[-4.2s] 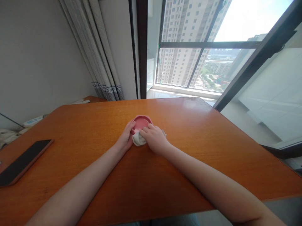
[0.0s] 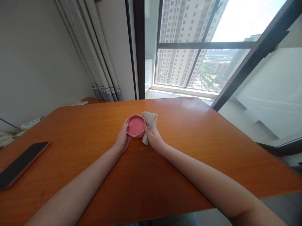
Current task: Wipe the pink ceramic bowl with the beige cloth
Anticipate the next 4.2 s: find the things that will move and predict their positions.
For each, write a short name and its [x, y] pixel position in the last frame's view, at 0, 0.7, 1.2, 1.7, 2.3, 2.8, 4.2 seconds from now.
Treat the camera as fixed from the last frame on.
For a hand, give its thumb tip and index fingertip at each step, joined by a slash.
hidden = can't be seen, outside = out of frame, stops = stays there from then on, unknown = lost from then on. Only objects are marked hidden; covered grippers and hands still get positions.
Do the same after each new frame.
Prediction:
left hand: [130, 121]/[133, 117] [129, 122]/[130, 118] [131, 122]/[135, 120] [134, 123]/[137, 120] [136, 124]/[137, 121] [134, 124]/[136, 120] [129, 123]/[130, 121]

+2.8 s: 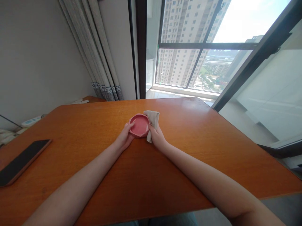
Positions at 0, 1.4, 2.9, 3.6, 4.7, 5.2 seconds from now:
pink ceramic bowl: [139, 126] [136, 126] [134, 125] [136, 128] [170, 119] [182, 115]
beige cloth: [153, 121] [151, 125] [148, 130] [149, 129] [148, 133] [148, 133]
left hand: [135, 123]/[137, 119] [130, 123]/[131, 120] [130, 121]/[133, 120] [130, 123]/[131, 121] [145, 132]/[146, 128] [146, 138]/[149, 137]
right hand: [148, 124]/[147, 116] [147, 122]/[144, 119] [145, 124]/[141, 120] [147, 123]/[142, 122] unknown

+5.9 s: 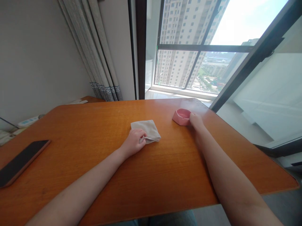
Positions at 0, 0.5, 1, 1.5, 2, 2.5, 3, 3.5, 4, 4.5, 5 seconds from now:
beige cloth: [147, 131] [140, 126] [138, 129] [141, 128] [139, 127] [139, 127] [138, 128] [138, 128] stops
left hand: [145, 140]/[146, 139] [126, 122]/[126, 123] [117, 122]/[116, 122] [123, 125]/[120, 124] [118, 123]/[119, 122] [117, 125]/[119, 123] [116, 125]/[118, 123] [116, 123]/[117, 121] [114, 123]/[116, 119] [116, 126]/[118, 122] [137, 135]/[139, 126]
right hand: [189, 111]/[191, 110] [139, 140]/[142, 139] [156, 127]/[156, 127] [160, 123]/[162, 120] [158, 126]/[160, 119] [157, 124]/[158, 117] [157, 129]/[155, 121] [161, 131]/[156, 126] [160, 134]/[153, 129] [160, 135]/[155, 130] [144, 132]/[147, 122]

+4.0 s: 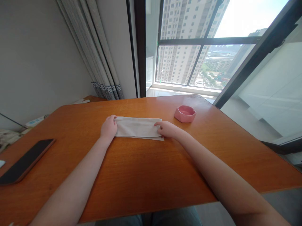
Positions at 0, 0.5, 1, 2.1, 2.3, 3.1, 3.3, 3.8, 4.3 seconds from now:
beige cloth: [139, 127] [139, 127] [141, 127] [137, 124] [134, 123] [140, 122] [139, 122] [139, 126] [142, 128]
left hand: [115, 121]/[117, 118] [117, 124]/[118, 120] [137, 132]/[140, 124] [119, 123]/[114, 115] [114, 119]/[105, 111] [140, 128]/[142, 118] [143, 132]/[146, 123] [130, 121]/[131, 117] [130, 127]/[132, 119]
right hand: [160, 131]/[154, 127] [161, 132]/[156, 127] [145, 129]/[147, 120] [149, 126]/[153, 120] [147, 128]/[148, 127] [139, 142]/[138, 130] [139, 142]/[139, 133] [150, 122]/[147, 125] [150, 123]/[150, 127]

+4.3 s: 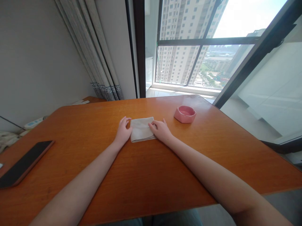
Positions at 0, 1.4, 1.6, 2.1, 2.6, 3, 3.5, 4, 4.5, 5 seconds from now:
pink ceramic bowl: [185, 114] [185, 114] [185, 114] [185, 114] [185, 114] [185, 114] [185, 114] [184, 115] [170, 113] [144, 123]
beige cloth: [143, 129] [202, 135] [198, 139] stops
left hand: [131, 128]/[132, 120] [138, 131]/[138, 127] [141, 135]/[144, 128] [140, 135]/[138, 137] [141, 135]/[139, 137] [141, 135]/[140, 137] [141, 134]/[142, 135] [141, 133]/[142, 135] [141, 133]/[143, 131] [146, 136]/[144, 134]
right hand: [150, 124]/[151, 128] [195, 138]/[193, 138] [151, 138]/[145, 129] [141, 138]/[137, 137] [141, 138]/[137, 136] [141, 138]/[137, 136] [156, 122]/[152, 118] [181, 121]/[187, 118] [170, 120]/[175, 121] [147, 134]/[147, 129]

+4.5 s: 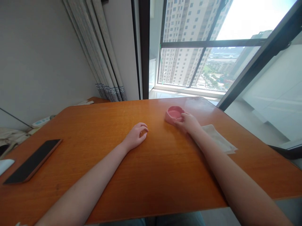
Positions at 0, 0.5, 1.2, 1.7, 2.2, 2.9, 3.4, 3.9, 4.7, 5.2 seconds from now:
pink ceramic bowl: [175, 115] [149, 124] [93, 121] stops
beige cloth: [218, 139] [218, 139] [218, 139] [218, 139] [204, 141] [157, 140] [124, 141] [87, 149] [81, 150] [81, 150]
left hand: [147, 134]/[149, 132] [151, 137]/[149, 135] [103, 123]/[102, 120] [104, 123]/[102, 121] [120, 121]/[121, 115] [159, 149]/[159, 144] [132, 140]/[127, 136] [91, 145]/[87, 144] [152, 125]/[150, 128] [153, 126]/[153, 127]
right hand: [175, 122]/[180, 122] [152, 135]/[152, 130] [159, 131]/[158, 125] [160, 131]/[159, 124] [197, 131]/[196, 128] [163, 123]/[162, 119] [169, 124]/[166, 124] [167, 125]/[164, 126] [162, 126]/[160, 125] [153, 125]/[150, 122]

